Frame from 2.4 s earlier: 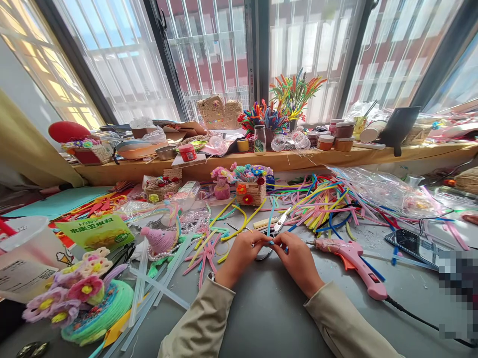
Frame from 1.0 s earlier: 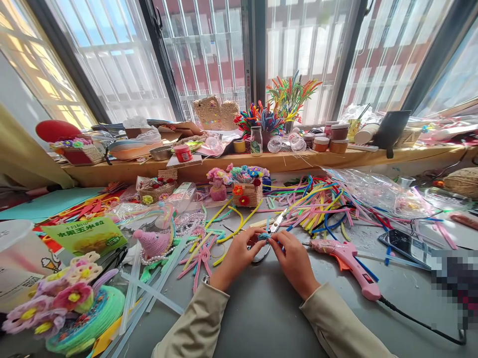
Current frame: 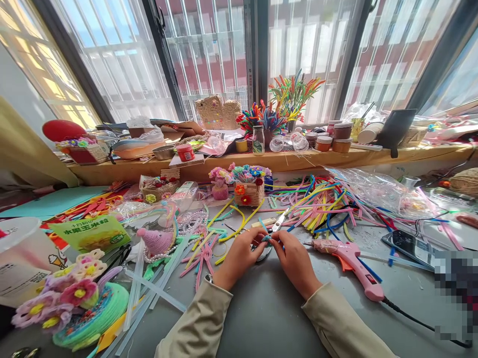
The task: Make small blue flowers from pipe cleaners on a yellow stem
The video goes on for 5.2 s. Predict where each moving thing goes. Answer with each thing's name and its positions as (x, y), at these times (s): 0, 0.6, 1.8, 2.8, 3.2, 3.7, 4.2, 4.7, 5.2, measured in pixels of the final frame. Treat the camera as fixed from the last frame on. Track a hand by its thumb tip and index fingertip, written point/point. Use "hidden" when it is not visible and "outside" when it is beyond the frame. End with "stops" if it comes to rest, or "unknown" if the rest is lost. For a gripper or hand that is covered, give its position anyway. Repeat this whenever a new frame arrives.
left hand: (266, 244)/(269, 237) (262, 242)/(268, 241) (262, 244)/(268, 249) (262, 245)/(269, 240) (263, 244)/(268, 241) (263, 241)/(268, 239) stops
right hand: (272, 240)/(270, 242) (270, 244)/(268, 247) (270, 246)/(269, 252) (272, 244)/(273, 250) (271, 245)/(271, 249) (270, 243)/(270, 246) stops

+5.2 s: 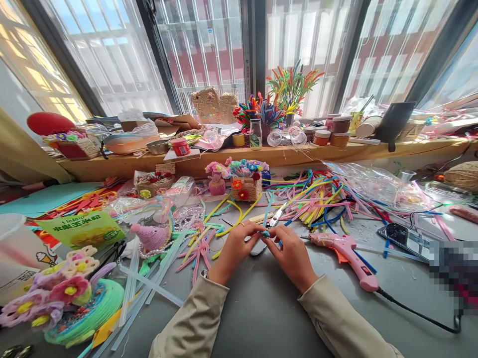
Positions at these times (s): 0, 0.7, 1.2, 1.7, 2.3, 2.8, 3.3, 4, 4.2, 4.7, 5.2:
blue pipe cleaner flower: (265, 233) (266, 235) (266, 231) (264, 234) (265, 238) (264, 237) (259, 228) (261, 242) (261, 242) (260, 247) (257, 227)
left hand: (261, 234)/(268, 232) (261, 236)/(269, 235) (262, 236)/(269, 230) (259, 235)/(268, 232) (257, 238)/(268, 237) (261, 237)/(266, 237) (259, 228)/(260, 221) (255, 223)/(273, 244) (256, 224)/(277, 246) (260, 229)/(271, 254) (257, 226)/(255, 246)
right hand: (266, 239)/(266, 239) (266, 239)/(266, 245) (268, 236)/(268, 240) (265, 239)/(265, 242) (266, 241)/(266, 247) (267, 239)/(265, 243) (271, 237)/(263, 219) (270, 236)/(264, 235) (268, 238)/(263, 238) (272, 236)/(264, 229) (276, 234)/(279, 210)

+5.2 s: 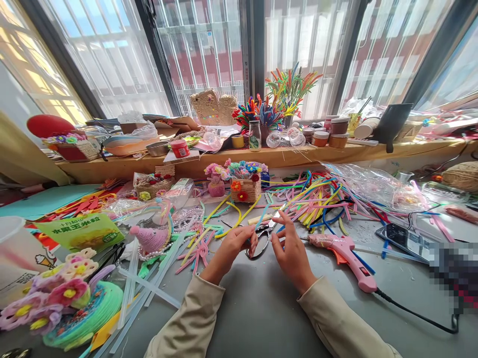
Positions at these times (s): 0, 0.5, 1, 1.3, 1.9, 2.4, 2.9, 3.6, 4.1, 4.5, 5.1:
blue pipe cleaner flower: (256, 228) (233, 212) (232, 215) (220, 210) (243, 219) (250, 228) (244, 228) (246, 230) (246, 230) (250, 233) (251, 240)
small metal scissors: (262, 228) (262, 228) (257, 232) (257, 232) (263, 230) (266, 229) (261, 227) (261, 226) (267, 230) (263, 233) (257, 241)
left hand: (256, 227)/(254, 247) (239, 224)/(238, 228) (231, 231)/(233, 234) (230, 216)/(229, 218) (254, 229)/(254, 230) (261, 237)/(263, 237) (258, 231)/(256, 239) (260, 234)/(259, 239) (248, 225)/(248, 209) (252, 225)/(255, 232) (255, 230)/(253, 242)
right hand: (275, 235)/(278, 211) (272, 240)/(266, 224) (269, 242)/(263, 226) (269, 240)/(263, 230) (276, 225)/(263, 237) (272, 231)/(267, 234) (268, 234)/(263, 237) (263, 237)/(259, 238) (266, 232)/(267, 246) (257, 243)/(256, 251) (250, 251)/(260, 263)

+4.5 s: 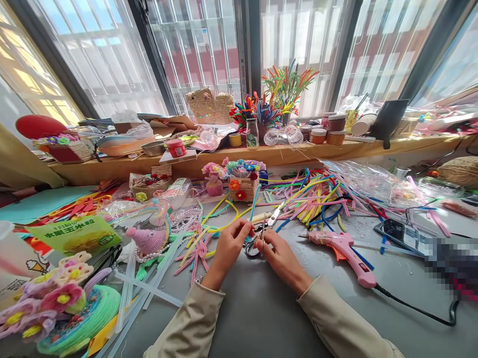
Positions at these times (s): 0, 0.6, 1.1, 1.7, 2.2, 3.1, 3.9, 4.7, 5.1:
blue pipe cleaner flower: (249, 233) (251, 240) (251, 242) (250, 241) (252, 244) (250, 246) (251, 249) stops
small metal scissors: (262, 233) (257, 241) (256, 242) (255, 241) (257, 241) (255, 242) (257, 241) (258, 244) (258, 245)
left hand: (251, 225)/(254, 232) (254, 229)/(253, 242) (254, 228)/(254, 241) (252, 224)/(252, 233) (255, 227)/(253, 235) (254, 227)/(252, 235) (256, 230)/(255, 238) (253, 229)/(252, 238) (253, 231)/(250, 239)
right hand: (257, 242)/(256, 251) (250, 251)/(260, 263) (250, 249)/(258, 262) (251, 248)/(258, 261) (250, 250)/(263, 259) (248, 252)/(261, 262) (251, 250)/(262, 263) (251, 248)/(257, 262) (250, 251)/(261, 266)

